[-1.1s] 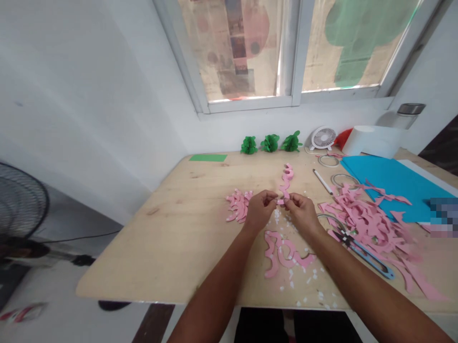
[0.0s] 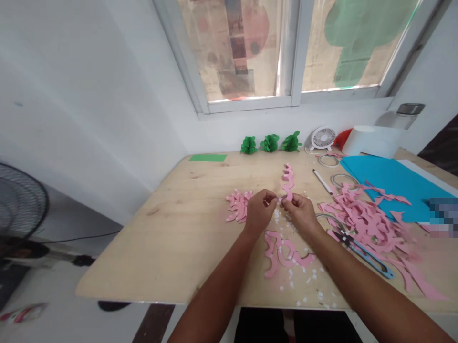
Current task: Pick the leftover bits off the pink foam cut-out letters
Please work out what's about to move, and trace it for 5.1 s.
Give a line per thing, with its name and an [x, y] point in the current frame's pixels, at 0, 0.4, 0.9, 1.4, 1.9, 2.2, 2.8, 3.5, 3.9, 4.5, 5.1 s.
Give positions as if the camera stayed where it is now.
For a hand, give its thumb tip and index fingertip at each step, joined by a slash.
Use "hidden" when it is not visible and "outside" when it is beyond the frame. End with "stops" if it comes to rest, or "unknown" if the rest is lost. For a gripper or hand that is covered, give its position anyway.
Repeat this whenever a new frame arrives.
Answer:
left hand: [276, 201]/[278, 200] [275, 203]/[279, 201] [276, 202]/[278, 202] [275, 200]/[277, 202] [274, 202]/[277, 200] [274, 202]/[278, 199] [274, 202]/[277, 199] [274, 202]/[277, 201] [274, 202]/[276, 203] [273, 210]/[275, 212] [275, 200]/[275, 205]

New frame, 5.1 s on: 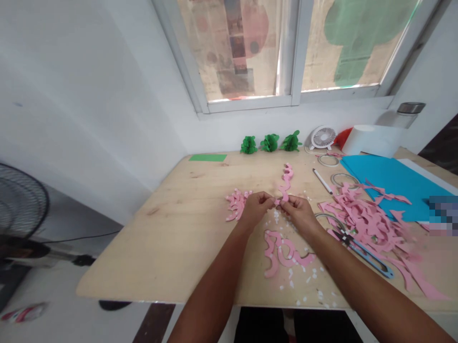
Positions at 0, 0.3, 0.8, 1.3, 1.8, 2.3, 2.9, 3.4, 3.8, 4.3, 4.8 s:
pink foam cut-out letter: [284, 192] [284, 192] [278, 198] [277, 201] [277, 205] [279, 205] [286, 199] [286, 199] [286, 202] [282, 206] [282, 209]
left hand: [275, 200]/[275, 205] [275, 203]/[274, 207] [273, 198]/[274, 197] [276, 200]/[276, 202] [276, 201]/[277, 203] [279, 203]/[278, 203] [266, 200]/[268, 202] [267, 201]/[269, 202] [270, 242]/[273, 234] [271, 240]/[271, 231] [268, 240]/[269, 238]
right hand: [279, 201]/[279, 208] [280, 199]/[281, 209] [276, 203]/[275, 210] [274, 204]/[275, 216] [279, 202]/[279, 209] [281, 203]/[282, 209] [288, 196]/[288, 203] [289, 197]/[290, 205] [289, 199]/[290, 207] [287, 203]/[288, 211] [285, 204]/[287, 211]

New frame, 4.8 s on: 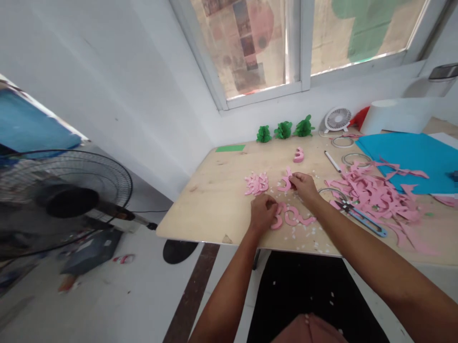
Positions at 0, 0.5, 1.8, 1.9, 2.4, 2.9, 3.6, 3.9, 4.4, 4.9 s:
pink foam cut-out letter: [286, 182] [285, 180] [269, 210] [269, 209] [274, 204] [278, 207] [278, 223] [283, 228] [283, 232] [282, 232]
left hand: [275, 207]/[276, 205] [265, 197]/[265, 194] [256, 194]/[256, 190] [255, 195]/[256, 190] [252, 195]/[251, 191] [266, 201]/[269, 204] [268, 225]/[269, 228] [281, 229]/[280, 233] [280, 231]/[278, 234] [277, 231]/[277, 234]
right hand: [289, 178]/[291, 184] [287, 177]/[290, 182] [270, 209]/[279, 213] [271, 206]/[279, 211] [275, 198]/[280, 206] [281, 203]/[285, 211] [286, 210]/[290, 217] [282, 223]/[285, 230] [284, 228]/[287, 234] [284, 228]/[286, 235]

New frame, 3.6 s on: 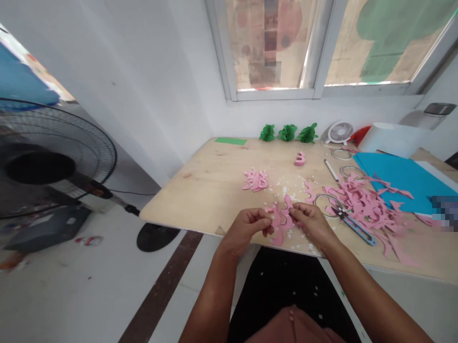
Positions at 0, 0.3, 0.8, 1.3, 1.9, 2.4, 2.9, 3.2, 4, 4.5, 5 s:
pink foam cut-out letter: [280, 221] [285, 226] [284, 231] stops
left hand: [272, 221]/[271, 225] [284, 228]/[281, 232] [282, 229]/[279, 232] [279, 229]/[277, 232] [277, 228]/[276, 233] [277, 229]/[275, 232] [278, 229]/[277, 227] [277, 229]/[279, 227] [275, 229]/[277, 226] [276, 228]/[278, 225] [281, 239]/[281, 225]
right hand: [288, 210]/[290, 218] [285, 221]/[285, 229] [286, 227]/[287, 233] [286, 227]/[285, 234] [284, 227]/[283, 233] [283, 227]/[285, 235] [284, 229]/[285, 237] [284, 228]/[284, 236] [284, 226]/[281, 234] [283, 227]/[280, 231] [286, 226]/[286, 232]

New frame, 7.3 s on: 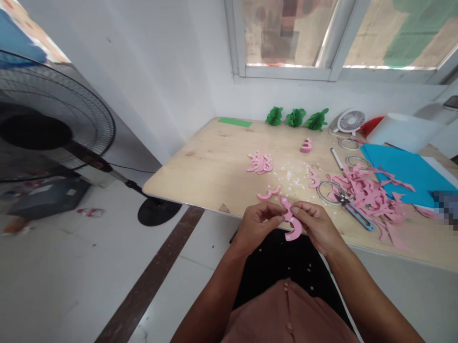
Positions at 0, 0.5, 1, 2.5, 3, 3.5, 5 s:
pink foam cut-out letter: [291, 219] [289, 218] [287, 216] [288, 219] [289, 222] [286, 222] [284, 225]
left hand: [284, 219]/[286, 213] [285, 218]/[284, 213] [284, 217]/[282, 213] [285, 219]/[283, 218] [287, 213]/[285, 208] [284, 209]/[282, 214] [274, 205]/[275, 211]
right hand: [291, 209]/[290, 215] [289, 210]/[288, 214] [289, 209]/[286, 213] [289, 211]/[286, 215] [289, 213]/[286, 216] [287, 214]/[284, 219] [284, 216]/[281, 220]

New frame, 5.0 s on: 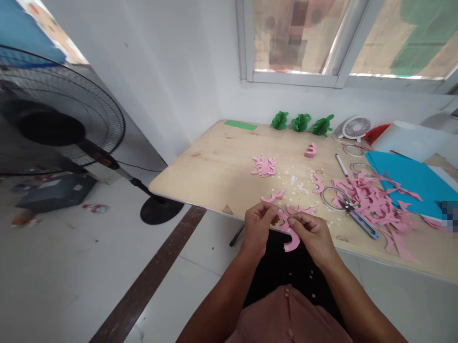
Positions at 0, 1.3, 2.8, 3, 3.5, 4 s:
pink foam cut-out letter: [288, 230] [289, 221] [287, 223] [288, 225] [291, 218] [291, 215]
left hand: [279, 209]/[280, 215] [285, 219]/[283, 222] [286, 219]/[283, 222] [286, 219]/[284, 221] [292, 232]/[290, 231] [291, 232]/[288, 233]
right hand: [289, 220]/[285, 224] [295, 217]/[287, 220] [288, 223]/[282, 223] [290, 223]/[286, 228] [295, 220]/[290, 223] [295, 219]/[291, 217]

